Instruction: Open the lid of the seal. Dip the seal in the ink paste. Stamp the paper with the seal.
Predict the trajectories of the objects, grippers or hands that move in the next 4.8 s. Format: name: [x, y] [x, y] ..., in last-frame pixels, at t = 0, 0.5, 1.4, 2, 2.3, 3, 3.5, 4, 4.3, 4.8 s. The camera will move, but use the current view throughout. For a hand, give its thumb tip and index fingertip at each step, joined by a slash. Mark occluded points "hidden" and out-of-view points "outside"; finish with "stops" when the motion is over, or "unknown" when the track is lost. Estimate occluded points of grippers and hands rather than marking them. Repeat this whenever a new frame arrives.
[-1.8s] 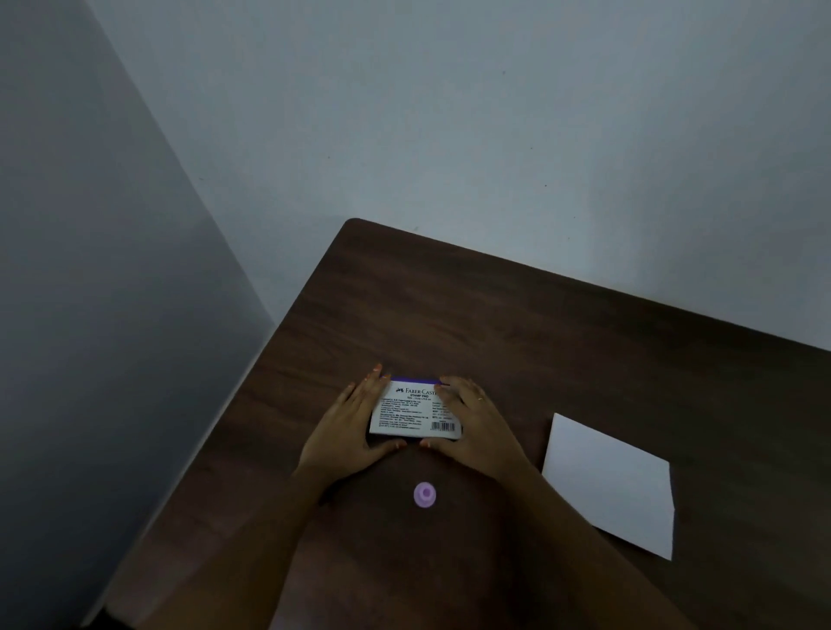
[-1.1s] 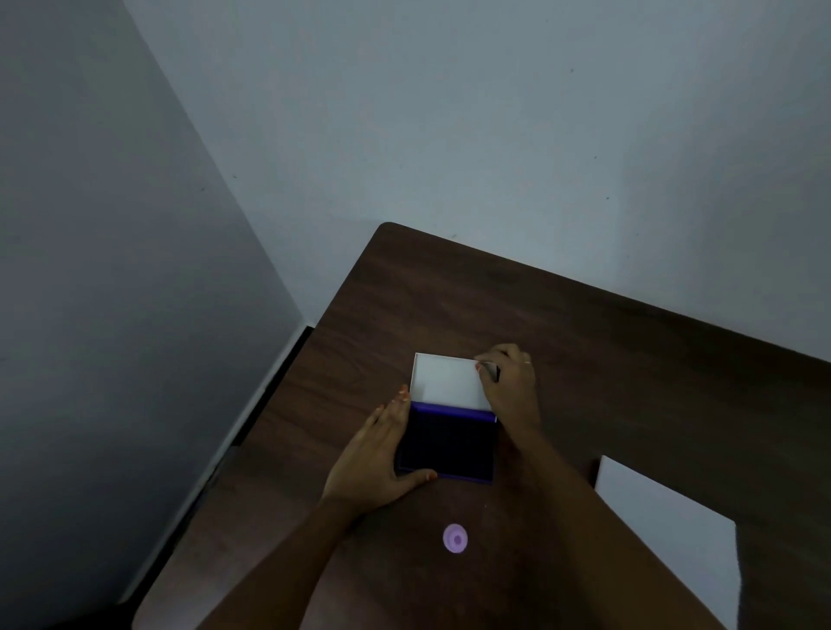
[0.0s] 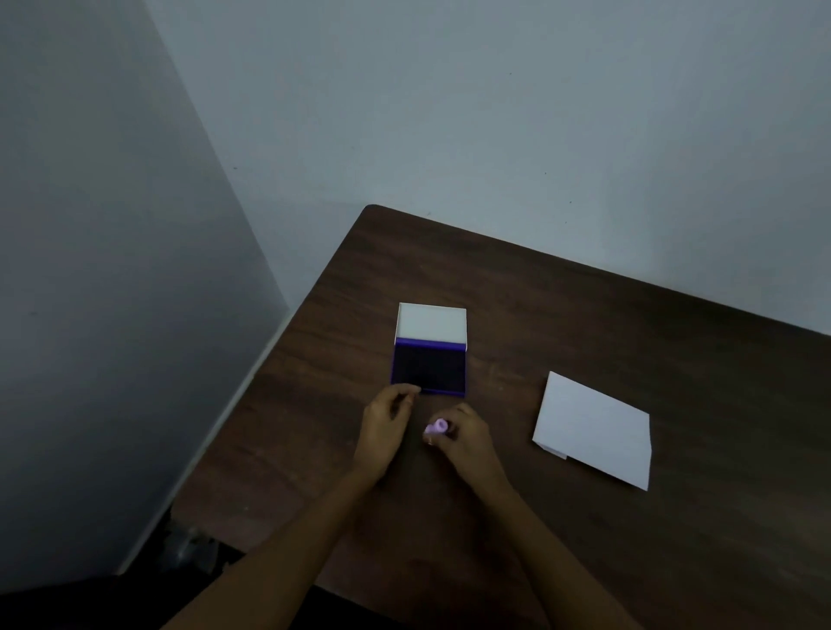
small lilac seal stamp: [439, 426] [455, 408] [481, 374] [453, 360] [453, 362] [475, 347] [504, 363] [622, 438] [683, 479] [672, 484]
round lilac seal lid with yellow smiley: [431, 431] [446, 407] [439, 428] stops
left hand: [408, 399]/[418, 388] [447, 415]/[448, 399] [416, 389]/[389, 345] [421, 388]/[392, 339] [420, 389]/[392, 341] [419, 385]/[390, 340] [409, 373]/[386, 336] [588, 432]/[597, 390] [626, 465]/[647, 424] [629, 487]/[638, 423]
right hand: [427, 433]/[427, 426] [454, 407]/[449, 404] [486, 378]/[481, 368] [451, 359]/[452, 352] [449, 362]/[452, 350] [480, 347]/[476, 342] [503, 367]/[495, 359] [631, 440]/[617, 428] [695, 484]/[680, 471] [670, 478]/[682, 476]

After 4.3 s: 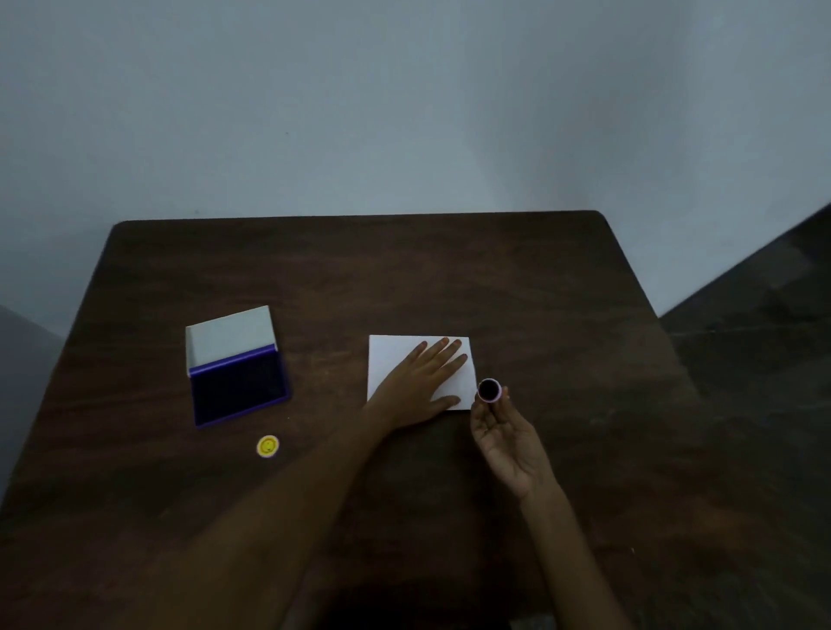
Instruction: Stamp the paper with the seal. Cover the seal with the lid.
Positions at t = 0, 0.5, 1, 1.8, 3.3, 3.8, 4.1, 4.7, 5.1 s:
small lilac seal stamp: [490, 391] [494, 395] [473, 395] [469, 395] hidden [510, 362] [420, 355] [291, 415] [288, 417]
round lilac seal lid with yellow smiley: [267, 446] [267, 446] [267, 446] [267, 446] [267, 446] [267, 446] [267, 446] [272, 448] [259, 428]
left hand: [458, 394]/[465, 349] [467, 412]/[460, 351] [470, 414]/[462, 352] [469, 413]/[461, 351] [471, 416]/[460, 351] [406, 335]/[400, 311] [284, 363]/[293, 349] [275, 455]/[280, 431] [251, 424]/[263, 415]
right hand: [496, 392]/[487, 384] [489, 391]/[500, 384] [469, 396]/[473, 383] [464, 396]/[467, 388] unknown

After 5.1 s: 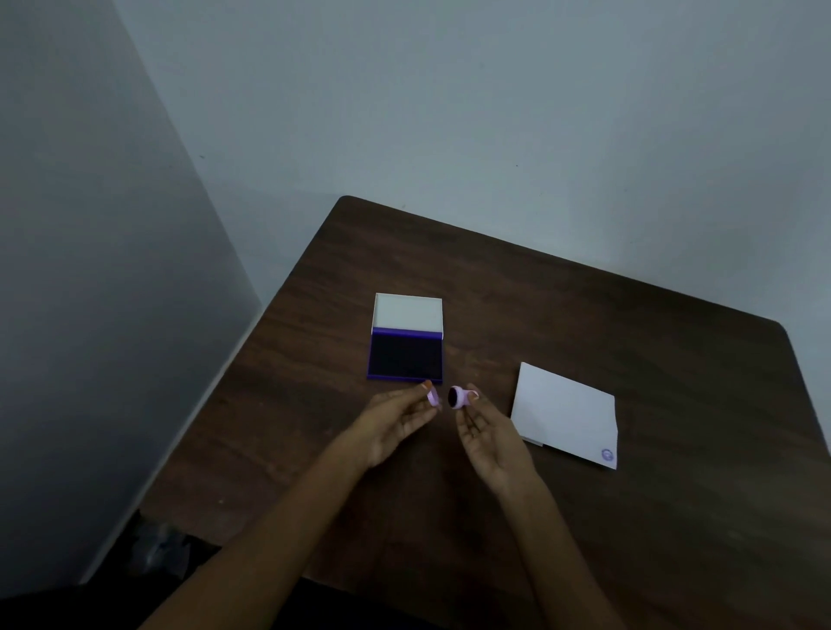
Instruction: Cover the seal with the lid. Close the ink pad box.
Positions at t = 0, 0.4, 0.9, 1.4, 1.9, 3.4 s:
purple ink pad box with white hinged lid: [406, 336] [406, 336] [406, 336] [406, 336] [406, 336] [411, 353]
small lilac seal stamp: [460, 397] [458, 399] [467, 398] [413, 403] [413, 415] [413, 415]
round lilac seal lid with yellow smiley: [432, 396] [443, 403] [453, 401] [406, 410] [412, 421] [412, 421]
left hand: [429, 390]/[435, 387] [442, 398]/[451, 394] [458, 400]/[455, 390] [332, 368]/[337, 363] [346, 351]/[350, 343] [367, 365]/[371, 340]
right hand: [465, 397]/[458, 386] [454, 399]/[458, 390] [460, 393]/[468, 387] [409, 397]/[405, 400] [418, 396]/[425, 380] [453, 371]/[448, 343]

